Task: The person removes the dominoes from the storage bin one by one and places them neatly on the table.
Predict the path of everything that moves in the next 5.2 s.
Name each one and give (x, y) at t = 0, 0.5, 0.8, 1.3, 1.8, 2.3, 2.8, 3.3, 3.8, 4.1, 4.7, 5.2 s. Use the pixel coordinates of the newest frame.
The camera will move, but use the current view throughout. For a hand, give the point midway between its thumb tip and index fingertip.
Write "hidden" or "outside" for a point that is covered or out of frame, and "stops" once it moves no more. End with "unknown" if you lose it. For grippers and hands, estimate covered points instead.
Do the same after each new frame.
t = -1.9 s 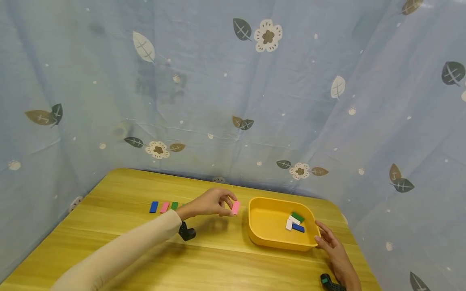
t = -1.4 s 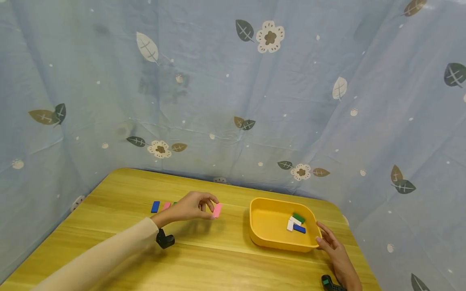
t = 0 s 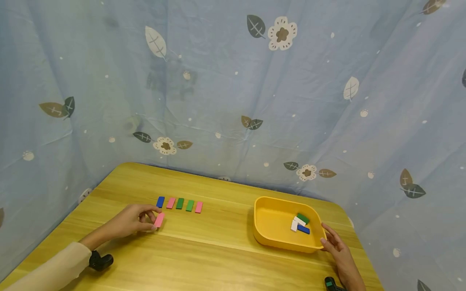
left hand: (157, 219) (152, 220) (151, 220) (150, 218) (168, 203) (200, 198) (229, 198) (255, 201) (276, 202) (285, 204) (295, 211) (297, 206)

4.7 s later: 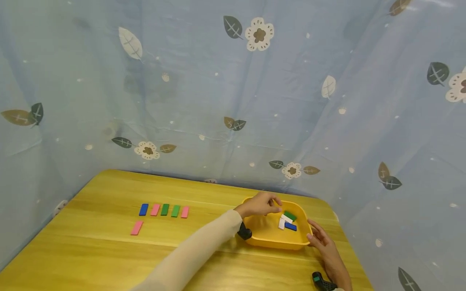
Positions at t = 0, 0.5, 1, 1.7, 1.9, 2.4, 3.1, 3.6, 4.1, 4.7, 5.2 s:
white domino: (282, 223) (282, 223) (282, 223) (282, 222) (282, 222) (282, 222) (281, 222) (285, 214) (286, 211) (276, 205) (259, 203)
left hand: (280, 209) (283, 204) (285, 211) (283, 220) (282, 222) (280, 221) (279, 223) (282, 215) (283, 212) (274, 206) (257, 205)

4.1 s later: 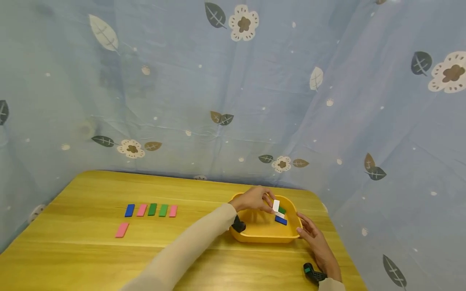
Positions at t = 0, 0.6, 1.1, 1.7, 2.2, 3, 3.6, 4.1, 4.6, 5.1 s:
white domino: (276, 205) (266, 201) (249, 200) (228, 203) (212, 206) (181, 212) (158, 222) (144, 228) (135, 229) (134, 229)
left hand: (273, 207) (263, 202) (246, 201) (225, 205) (208, 207) (178, 213) (154, 223) (141, 230) (131, 230) (131, 231)

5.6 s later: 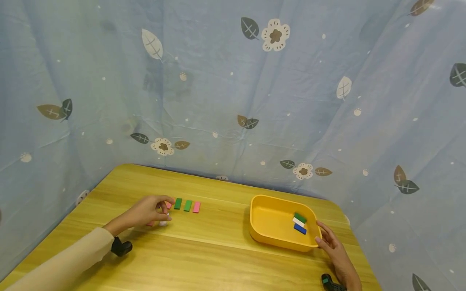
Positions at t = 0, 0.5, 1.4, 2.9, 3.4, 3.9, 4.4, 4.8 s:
left hand: (171, 212) (203, 200) (245, 198) (289, 201) (298, 204) (299, 208) (299, 213) (297, 223)

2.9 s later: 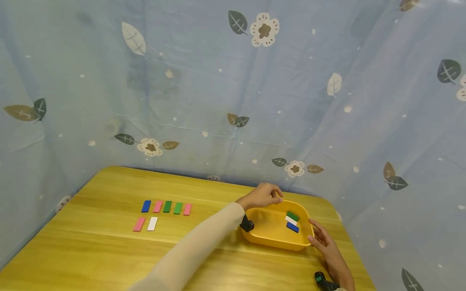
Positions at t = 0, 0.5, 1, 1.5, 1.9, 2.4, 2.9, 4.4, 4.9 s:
blue domino: (293, 227) (293, 227) (293, 227) (293, 227) (293, 227) (293, 227) (293, 227) (290, 219) (286, 217)
left hand: (282, 200) (290, 203) (291, 207) (291, 212) (290, 222) (287, 230) (290, 230) (289, 221) (286, 218)

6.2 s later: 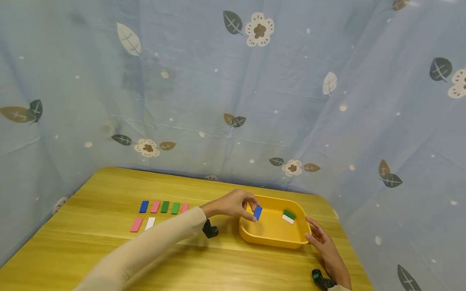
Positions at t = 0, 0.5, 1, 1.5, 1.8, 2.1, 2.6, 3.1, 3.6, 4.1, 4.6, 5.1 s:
blue domino: (258, 213) (242, 213) (227, 214) (204, 218) (192, 220) (183, 218) (172, 222) (166, 223) (162, 223) stops
left hand: (255, 215) (240, 215) (225, 215) (203, 219) (190, 220) (182, 219) (170, 224) (164, 224) (161, 224) (163, 220) (193, 208) (231, 199)

